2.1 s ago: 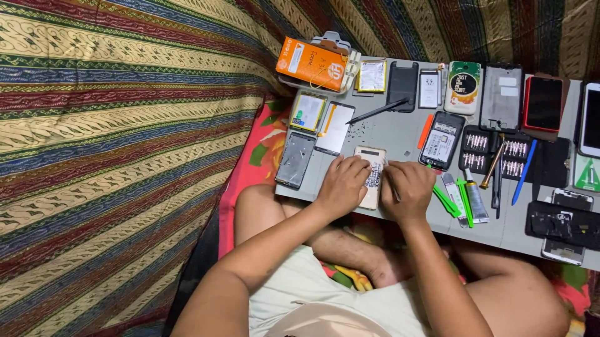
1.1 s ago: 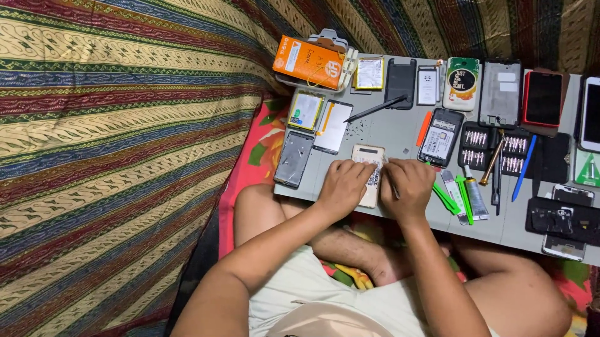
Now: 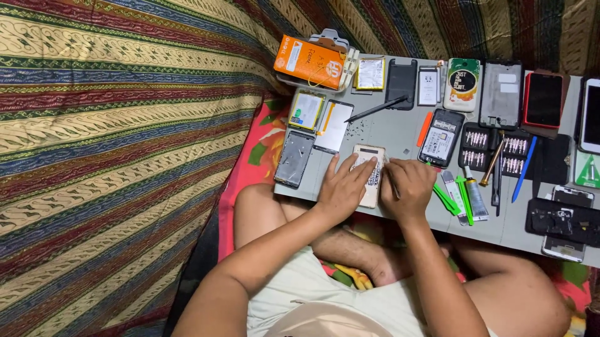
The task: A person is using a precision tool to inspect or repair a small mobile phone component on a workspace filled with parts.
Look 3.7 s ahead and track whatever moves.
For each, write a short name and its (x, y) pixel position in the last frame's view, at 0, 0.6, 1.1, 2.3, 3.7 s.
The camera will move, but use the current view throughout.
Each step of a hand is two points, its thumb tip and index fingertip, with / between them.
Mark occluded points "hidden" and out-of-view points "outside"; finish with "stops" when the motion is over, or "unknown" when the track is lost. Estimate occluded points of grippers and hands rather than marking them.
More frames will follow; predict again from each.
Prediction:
left hand: (364, 180)/(376, 159) (364, 179)/(376, 163) (362, 176)/(376, 165) (361, 178)/(370, 169) (364, 179)/(372, 171)

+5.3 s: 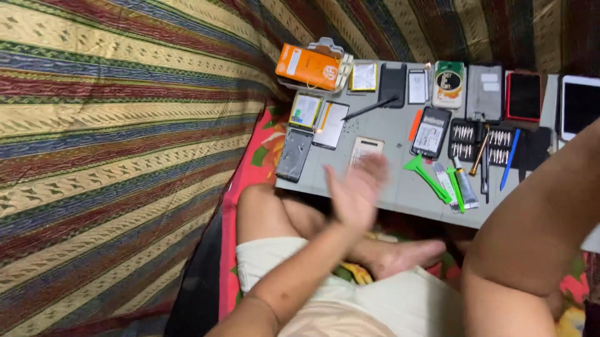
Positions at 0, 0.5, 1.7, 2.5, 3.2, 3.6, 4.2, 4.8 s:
dark metal precision tweezers: hidden (398, 163) (393, 172) stops
left hand: (325, 163)/(365, 155) (372, 187)/(366, 152) (376, 183)/(369, 167) (376, 186)/(371, 168) (376, 185)/(370, 158) (372, 178)/(365, 156) stops
right hand: (581, 48)/(599, 30) (384, 158)/(388, 157) (381, 163)/(385, 162) stops

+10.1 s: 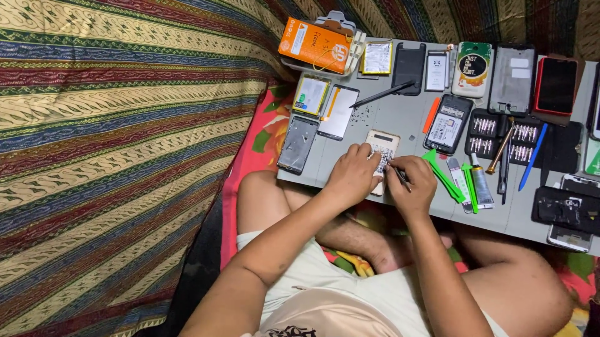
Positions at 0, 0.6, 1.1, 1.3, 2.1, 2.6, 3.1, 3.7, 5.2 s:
left hand: (379, 178)/(377, 157) (379, 179)/(379, 153) (378, 178)/(378, 155) (378, 179)/(377, 156) (379, 179)/(379, 153) (377, 162)/(376, 154) (372, 149)/(372, 150) (367, 139)/(367, 142) (373, 149)/(369, 149)

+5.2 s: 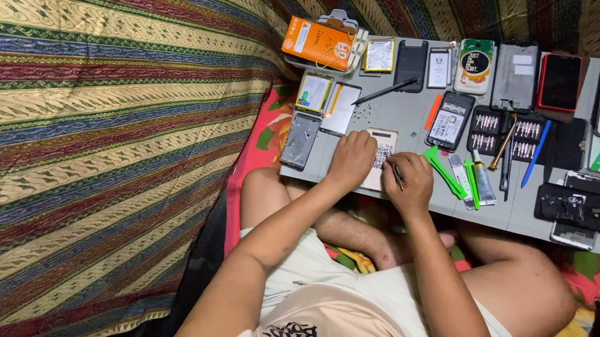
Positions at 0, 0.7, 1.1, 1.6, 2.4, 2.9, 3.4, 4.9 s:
gold phone with patterned back: (377, 159) (374, 158) (368, 160) (365, 163) stops
dark metal precision tweezers: (396, 172) (405, 167) (401, 170) (396, 166) (398, 166) (396, 164) (397, 165) (398, 155)
left hand: (375, 146)/(371, 146) (368, 177)/(368, 145) (364, 179)/(360, 146) (370, 177)/(362, 137) stops

